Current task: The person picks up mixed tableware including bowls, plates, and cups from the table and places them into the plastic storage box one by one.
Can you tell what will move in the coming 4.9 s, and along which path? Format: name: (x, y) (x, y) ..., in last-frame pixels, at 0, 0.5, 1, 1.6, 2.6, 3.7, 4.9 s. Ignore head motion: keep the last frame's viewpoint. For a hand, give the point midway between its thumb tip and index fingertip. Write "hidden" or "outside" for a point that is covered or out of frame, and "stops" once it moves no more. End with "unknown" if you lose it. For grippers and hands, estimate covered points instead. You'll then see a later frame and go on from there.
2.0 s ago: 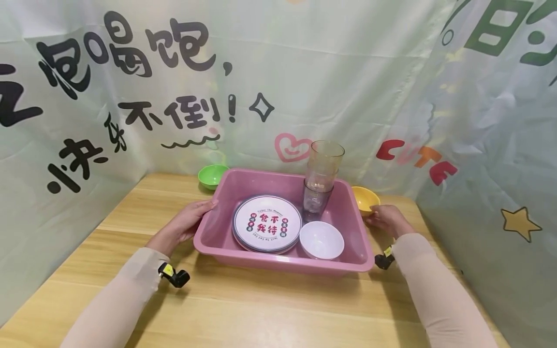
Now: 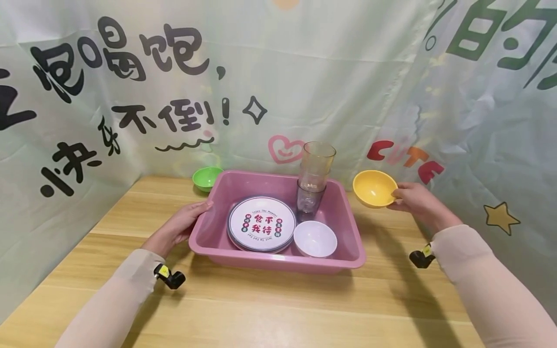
yellow plastic bowl: (375, 189) (366, 188) (355, 191) (351, 194) (337, 201) (324, 208) (318, 217)
left hand: (216, 204) (217, 204) (217, 205) (217, 203) (251, 184) (307, 196) (306, 213)
right hand: (398, 190) (388, 187) (376, 188) (370, 188) (356, 194) (342, 200) (340, 214)

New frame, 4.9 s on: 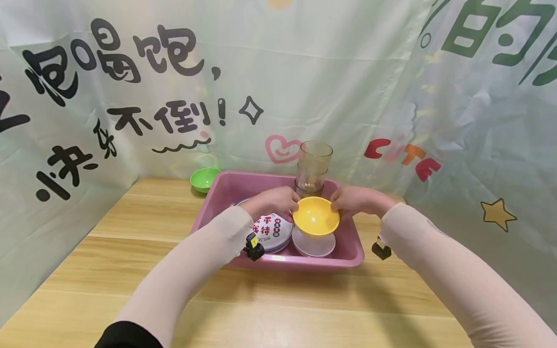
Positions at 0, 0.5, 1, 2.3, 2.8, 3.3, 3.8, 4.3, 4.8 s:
yellow plastic bowl: (316, 217) (315, 224) (313, 232) (312, 240) stops
left hand: (304, 213) (296, 222) (294, 223) (296, 227) (301, 222) (296, 212) (271, 202) (245, 188) (221, 183)
right hand: (337, 213) (347, 221) unknown

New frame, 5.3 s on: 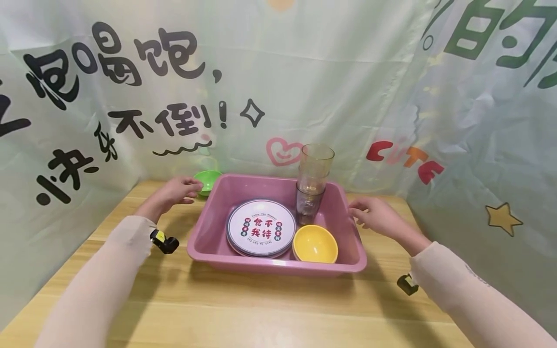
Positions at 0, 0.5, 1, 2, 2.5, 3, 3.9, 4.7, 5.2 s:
green plastic bowl: (208, 181) (208, 181) (208, 181) (207, 177) (206, 180) (199, 185) (186, 182) (188, 176) (198, 178)
left hand: (205, 186) (198, 188) (195, 188) (205, 191) (202, 193) (191, 196) (176, 191) (174, 179) (182, 174)
right hand: (353, 211) (357, 213) (354, 217) (352, 220) (353, 221) (352, 220) (353, 221) (350, 225) (351, 226)

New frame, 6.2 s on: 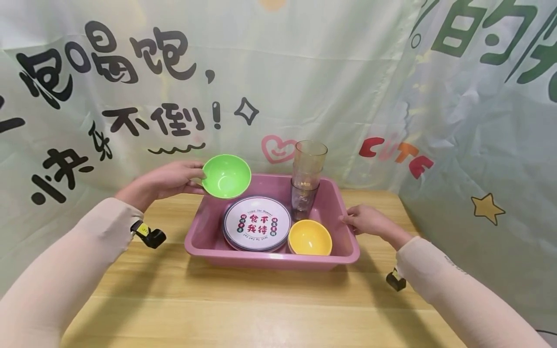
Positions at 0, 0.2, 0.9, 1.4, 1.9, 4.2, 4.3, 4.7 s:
green plastic bowl: (226, 177) (234, 179) (261, 187) (278, 198) (294, 206) (309, 234) stops
left hand: (212, 173) (219, 174) (248, 182) (266, 192) (282, 203) (289, 232) stops
right hand: (345, 222) (348, 215) (339, 195) (332, 192) (319, 193) (328, 221) stops

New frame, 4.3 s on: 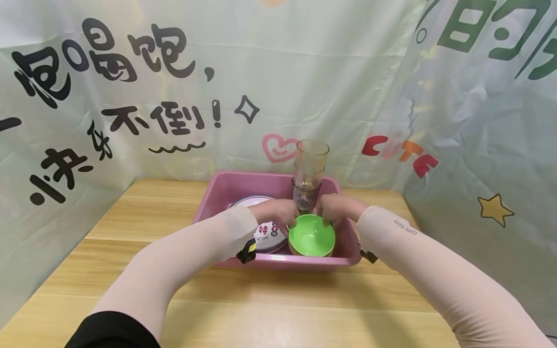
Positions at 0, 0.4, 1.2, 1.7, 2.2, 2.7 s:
right hand: (331, 224) (333, 225) (334, 221) (332, 216) (337, 207) (346, 205)

